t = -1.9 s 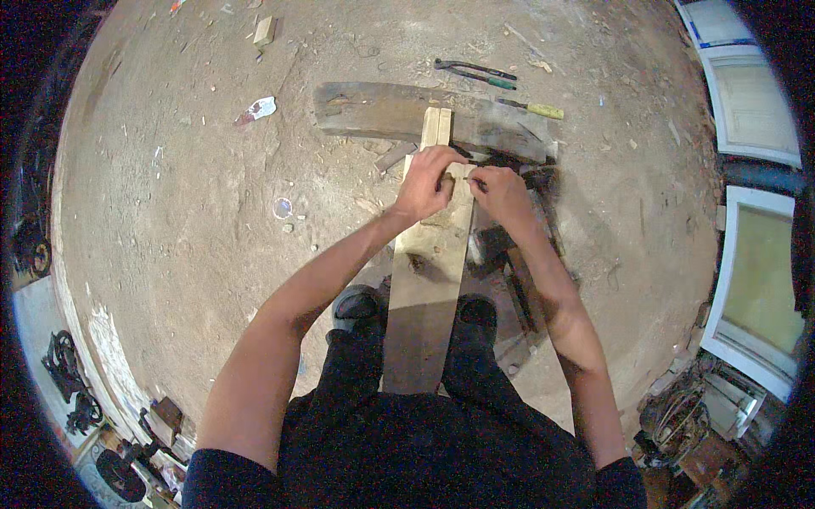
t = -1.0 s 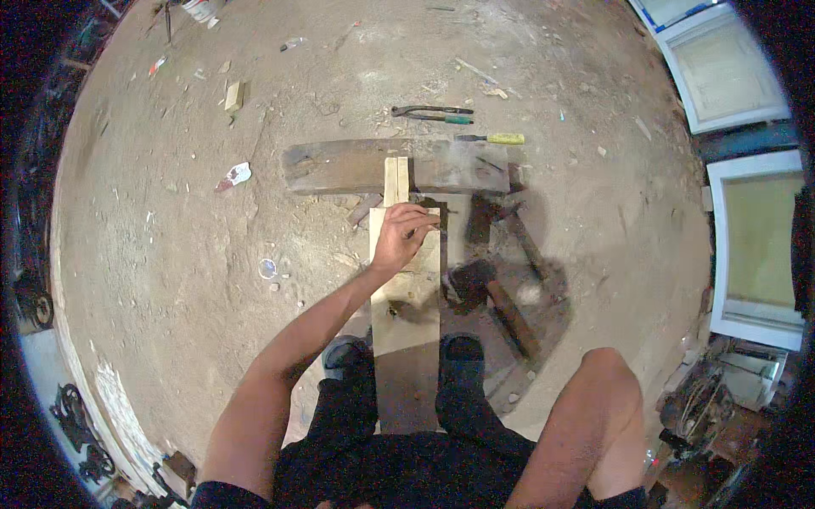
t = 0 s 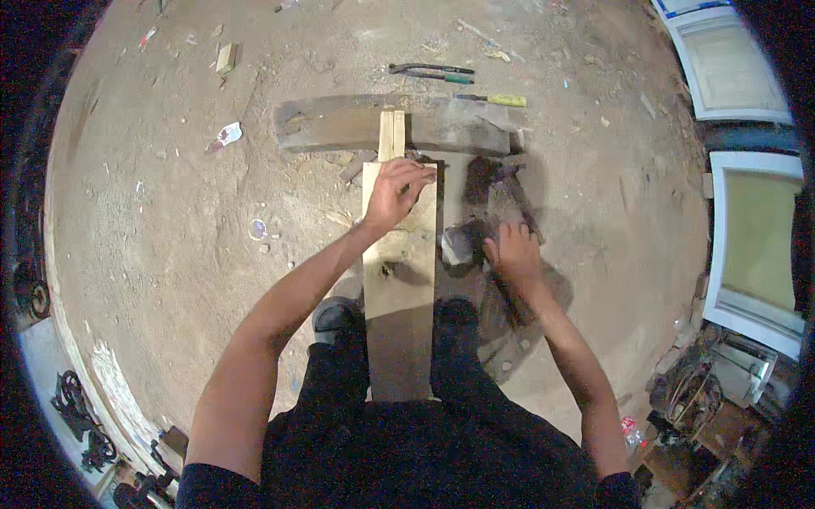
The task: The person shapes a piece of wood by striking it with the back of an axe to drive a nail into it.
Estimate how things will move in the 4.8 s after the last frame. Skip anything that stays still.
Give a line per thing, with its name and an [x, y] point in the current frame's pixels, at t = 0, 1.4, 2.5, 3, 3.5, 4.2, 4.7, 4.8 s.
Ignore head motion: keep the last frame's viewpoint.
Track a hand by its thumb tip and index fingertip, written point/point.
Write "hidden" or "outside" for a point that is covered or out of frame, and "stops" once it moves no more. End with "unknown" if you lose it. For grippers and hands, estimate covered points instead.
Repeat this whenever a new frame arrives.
axe with wooden handle: [488, 252] [502, 219] [520, 226] [510, 227] [501, 218] [481, 219] [511, 212] [533, 225]
right hand: [492, 242]/[503, 222] [480, 247]/[484, 246] [480, 243]/[481, 242] [469, 240]/[472, 244] [468, 240]/[471, 244] [460, 235]/[467, 239] [473, 236]/[477, 239] [481, 240]/[484, 240]

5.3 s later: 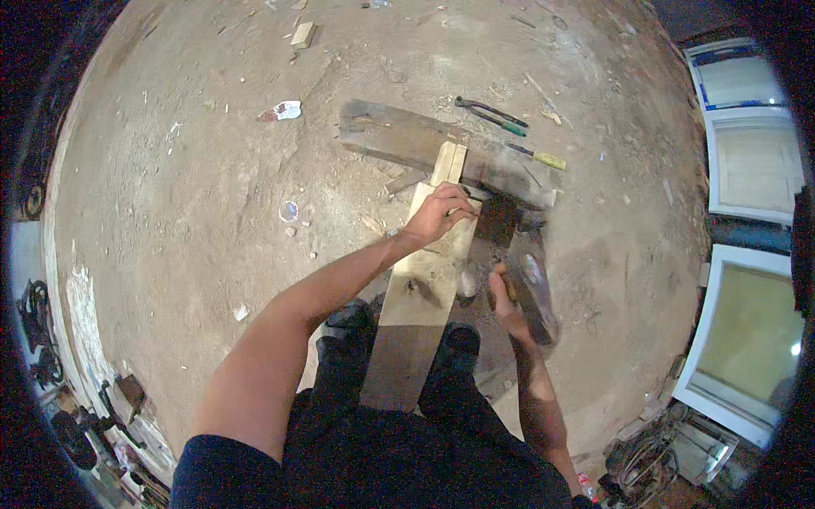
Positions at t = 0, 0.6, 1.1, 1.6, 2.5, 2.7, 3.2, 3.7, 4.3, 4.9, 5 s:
axe with wooden handle: [530, 295] [495, 254] [503, 252] [504, 259] [500, 257] [535, 267] [552, 264] [544, 262] [564, 265] [499, 245] [521, 250]
right hand: [490, 281]/[493, 274] [483, 267]/[487, 265] [493, 266]/[498, 268] [485, 278]/[487, 277] [489, 273]/[494, 274] [498, 278]/[497, 272] [508, 268]/[508, 272] [503, 267]/[509, 266] [523, 274]/[526, 278] [494, 263]/[500, 261] [492, 265]/[496, 263]

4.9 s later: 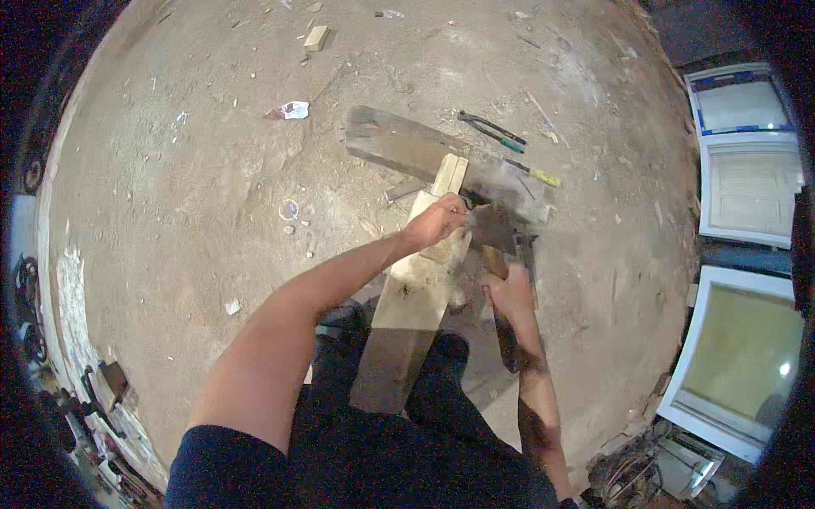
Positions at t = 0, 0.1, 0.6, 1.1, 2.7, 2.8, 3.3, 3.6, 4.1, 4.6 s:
axe with wooden handle: [495, 257] [516, 262] [514, 277] [518, 272] [506, 265] [495, 259] [505, 291] [502, 300] [527, 305] [527, 305]
left hand: [464, 225]/[470, 222] [465, 225]/[470, 223] [464, 225]/[482, 215] [465, 227]/[475, 222] [467, 226]/[470, 221] [466, 230]/[472, 222] [450, 215]/[470, 191] [432, 195]/[449, 178] [437, 197]/[456, 187] [438, 198]/[455, 188]
right hand: [489, 274]/[494, 272] [488, 275]/[491, 273] [489, 282]/[495, 278] [493, 281]/[498, 288] [484, 278]/[487, 270] [486, 273]/[487, 272] [501, 302]/[514, 302] [493, 300]/[510, 299] [454, 221]/[458, 227] [461, 234]/[459, 237]

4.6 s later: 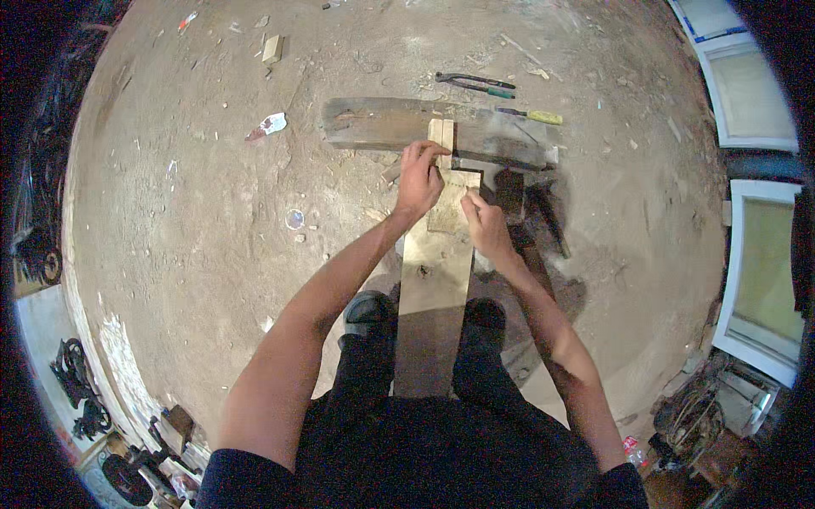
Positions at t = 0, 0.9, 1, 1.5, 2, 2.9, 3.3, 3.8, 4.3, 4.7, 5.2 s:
metal nail: [467, 191] [497, 187] [494, 196] [460, 191] [453, 190] [453, 192] [453, 191] [449, 181] [452, 186] [433, 186] [457, 183]
left hand: [430, 168]/[444, 153] [428, 164]/[443, 153] [424, 161]/[440, 150] [427, 161]/[440, 152] [430, 160]/[441, 153] [428, 163]/[441, 155] [428, 161]/[442, 154] [437, 176]/[448, 167] [444, 196]/[448, 181] [443, 194]/[444, 181] [449, 190]/[448, 188]
right hand: [463, 199]/[464, 202] [511, 184]/[495, 195] [503, 195]/[491, 198] [472, 203]/[472, 198] [461, 201]/[460, 190] [458, 205]/[461, 199] [457, 200]/[461, 197] [454, 198]/[454, 193] [458, 196]/[463, 190] [438, 182]/[447, 168] [403, 368]/[387, 326]

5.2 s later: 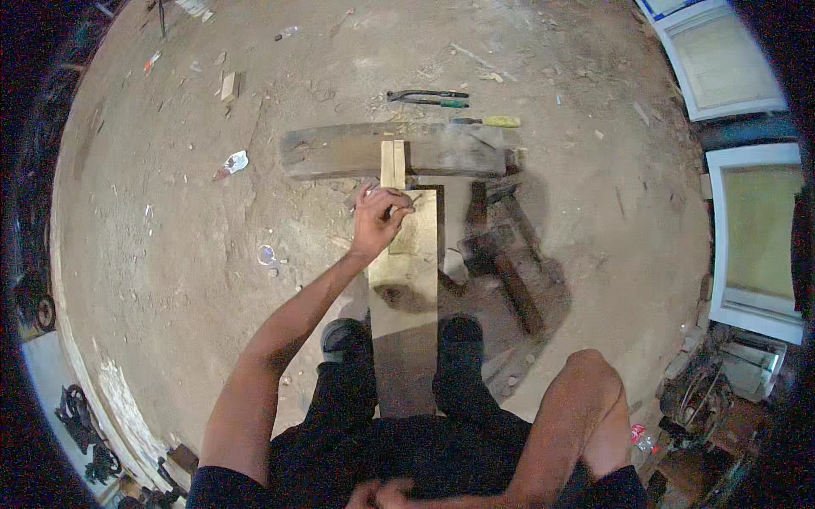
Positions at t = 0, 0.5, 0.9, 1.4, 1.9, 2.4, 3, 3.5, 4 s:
axe with wooden handle: [503, 270] [503, 270] [503, 264] [504, 267] [502, 266] [503, 266] [496, 261] [479, 221] [474, 212]
metal nail: [416, 201] [409, 205] [402, 202] [400, 202] [399, 202] [399, 202] [412, 205] [417, 200] [419, 200]
right hand: [360, 396]/[340, 358] [374, 417]/[357, 389] [502, 280]/[517, 259] [504, 282]/[517, 264] [504, 283]/[516, 262] [503, 285]/[517, 261] [490, 282]/[496, 274] [455, 237]/[463, 231] [449, 223]/[459, 215]

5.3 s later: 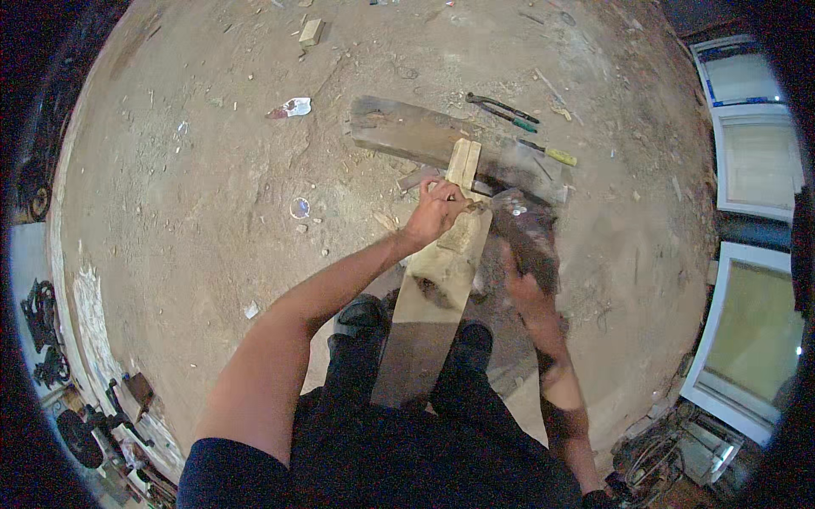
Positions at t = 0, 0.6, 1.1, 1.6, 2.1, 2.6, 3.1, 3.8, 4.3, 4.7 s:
axe with wooden handle: [526, 248] [542, 241] [535, 238] [533, 239] [505, 236] [522, 280] [477, 290] [473, 298] stops
left hand: [456, 213]/[466, 211] [472, 223]/[475, 198] [463, 211]/[469, 210] [465, 213]/[469, 210] [464, 212]/[469, 209] [484, 213]/[486, 212] [488, 181]/[480, 194] [464, 264]/[472, 260] [482, 255]/[499, 247] [477, 255]/[499, 246]
right hand: [497, 247]/[507, 238] [518, 240]/[521, 250] [508, 234]/[508, 232] [503, 239]/[506, 236] [493, 243]/[502, 236] [504, 280]/[508, 284] [469, 298]/[476, 299] stops

